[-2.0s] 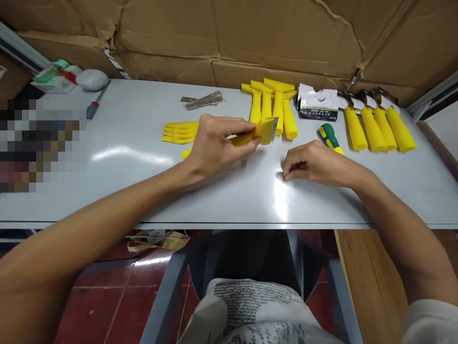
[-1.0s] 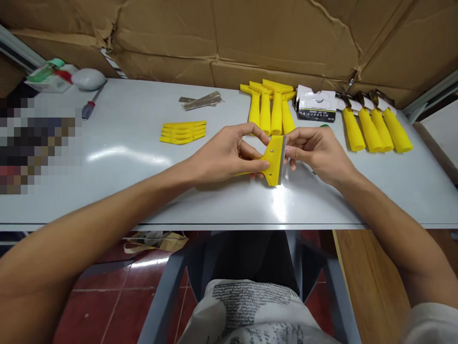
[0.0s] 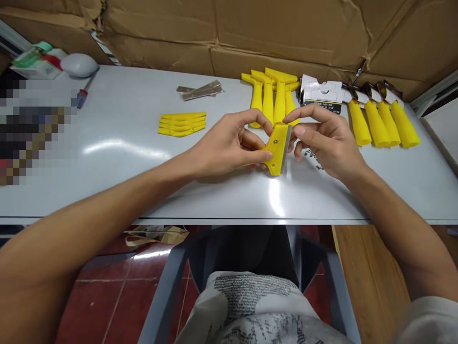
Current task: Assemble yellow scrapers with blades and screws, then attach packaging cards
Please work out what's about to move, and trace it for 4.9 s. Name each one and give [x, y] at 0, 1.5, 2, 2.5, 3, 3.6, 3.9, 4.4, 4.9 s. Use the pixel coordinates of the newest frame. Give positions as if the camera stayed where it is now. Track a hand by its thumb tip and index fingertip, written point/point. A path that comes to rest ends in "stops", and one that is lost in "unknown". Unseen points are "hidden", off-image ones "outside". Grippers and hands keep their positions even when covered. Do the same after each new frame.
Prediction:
yellow scraper with blade: [263, 153] [260, 151] [257, 149] [258, 150] [250, 153] [249, 149] [248, 150] [243, 151] [243, 148]
green and yellow screwdriver: [339, 137] [339, 137] [339, 137] [339, 137] [339, 137] [339, 137] [339, 137] [339, 137] [365, 88]
small metal screw: hidden [275, 143] [275, 142] hidden hidden hidden hidden hidden [278, 169]
left hand: [275, 160]/[268, 139] [274, 155]/[274, 142] [275, 154]/[271, 142] [278, 153]/[270, 142] [276, 150]/[274, 145] [277, 147]/[266, 147] [274, 146]/[261, 147] [271, 158]/[271, 157] [272, 174]/[268, 167]
right hand: [289, 129]/[284, 123] [277, 142]/[274, 144] [278, 138]/[276, 142] [275, 140]/[283, 130] [272, 148]/[280, 135] [279, 144]/[279, 135] [280, 143]/[285, 149] [325, 110]/[334, 109] [358, 81]/[363, 54]

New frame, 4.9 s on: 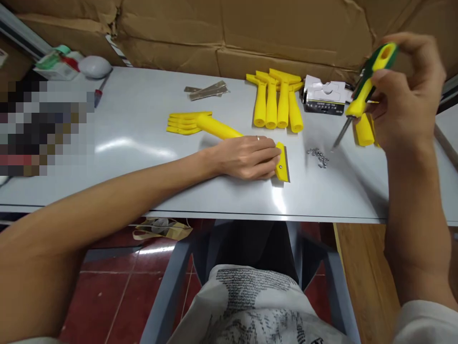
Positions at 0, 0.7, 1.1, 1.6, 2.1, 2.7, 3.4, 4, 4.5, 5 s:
yellow scraper with blade: [247, 146] [243, 145] [243, 140] [240, 138] [241, 140] [241, 140] [241, 139] [243, 141] [242, 136] [237, 129]
green and yellow screwdriver: [365, 88] [305, 114] [307, 91] [298, 110] [313, 108] [310, 102] [313, 110] [311, 109] [325, 124] [308, 146]
small metal screw: [281, 167] [280, 169] [282, 154] [279, 155] [280, 157] [279, 158] [279, 158] [280, 160] [280, 150] [277, 150]
left hand: [274, 172]/[271, 164] [276, 172]/[271, 167] [277, 159]/[266, 159] [274, 154]/[268, 155] [274, 159]/[266, 156] [274, 160]/[268, 156] [273, 161]/[269, 158] [273, 163]/[269, 157] [269, 150]/[275, 149] [264, 144]/[272, 149]
right hand: [360, 81]/[365, 55] [316, 107]/[335, 65] [307, 96]/[355, 31] [325, 87]/[346, 48] [320, 86]/[350, 59] [344, 68]/[358, 43] [359, 71]/[345, 62] [310, 99]/[329, 42] [313, 101]/[314, 113] [281, 133]/[288, 144]

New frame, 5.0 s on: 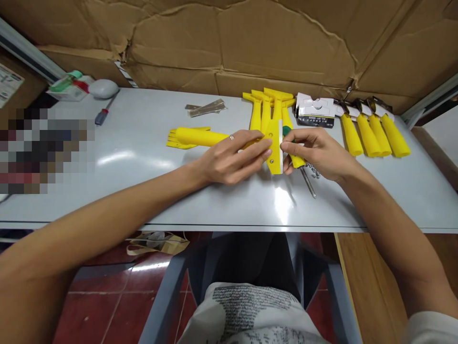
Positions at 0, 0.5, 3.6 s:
yellow scraper with blade: [233, 143] [241, 152] [242, 159]
green and yellow screwdriver: [297, 160] [327, 146] [322, 133]
small metal screw: [272, 161] [275, 172] [276, 173]
left hand: [259, 156]/[267, 161] [263, 167]/[274, 168] [269, 171]/[272, 172]
right hand: [273, 147]/[281, 156] [307, 131]/[300, 130] [295, 141]/[293, 131]

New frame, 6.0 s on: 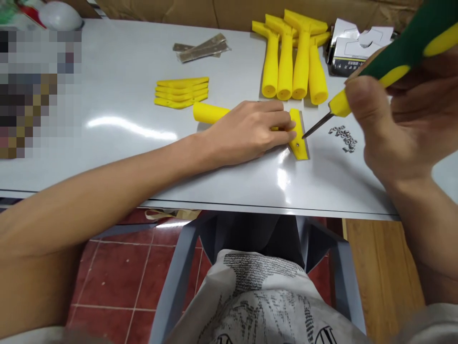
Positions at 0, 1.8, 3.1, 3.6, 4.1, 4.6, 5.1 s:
green and yellow screwdriver: [386, 67] [403, 65] [367, 58] [370, 61] [382, 57] [368, 61] [369, 60]
right hand: outside/[393, 38] [370, 77]/[396, 18] [362, 93]/outside [342, 83]/[394, 14] [377, 57]/outside [369, 76]/outside [371, 77]/outside

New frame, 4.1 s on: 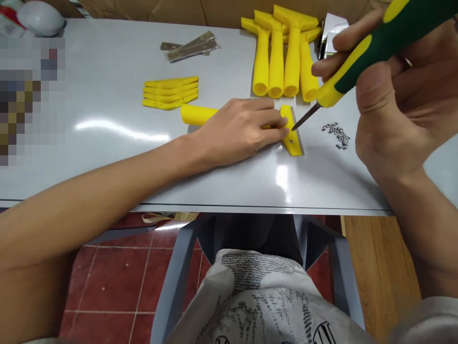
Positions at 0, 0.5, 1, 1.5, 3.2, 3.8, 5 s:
yellow scraper with blade: [243, 123] [243, 123] [243, 123] [244, 123] [244, 129] [253, 126] [257, 121]
green and yellow screwdriver: [366, 54] [354, 57] [355, 56] [353, 58] [395, 45] [361, 113] [378, 115]
left hand: [281, 133]/[282, 135] [278, 132]/[287, 138] [277, 134]/[288, 139] [278, 133]/[286, 139] [277, 134]/[277, 139] [283, 131]/[290, 123] [289, 143]/[291, 118]
right hand: [361, 53]/outside [355, 73]/outside [356, 73]/outside [353, 82]/outside [315, 91]/[335, 51] [349, 108]/[350, 83] [294, 111]/[317, 121]

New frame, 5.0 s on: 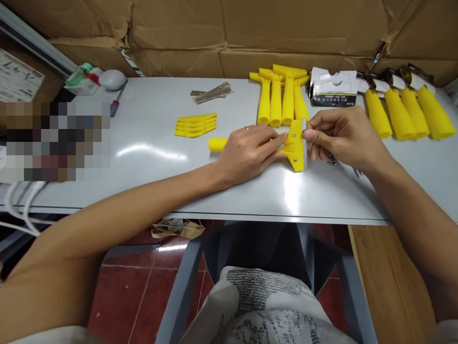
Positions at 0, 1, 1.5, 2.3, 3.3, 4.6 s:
small metal screw: hidden [316, 148] [309, 149] [305, 127] [297, 139] hidden
left hand: [287, 161]/[288, 141] [287, 161]/[281, 142] [288, 162]/[282, 142] [286, 156]/[285, 141] [286, 156]/[288, 144] [284, 152]/[292, 143]
right hand: [288, 138]/[308, 144] [326, 151]/[321, 150] [313, 149]/[310, 154] [312, 125]/[306, 129] [301, 132]/[299, 139] [290, 135]/[295, 122]

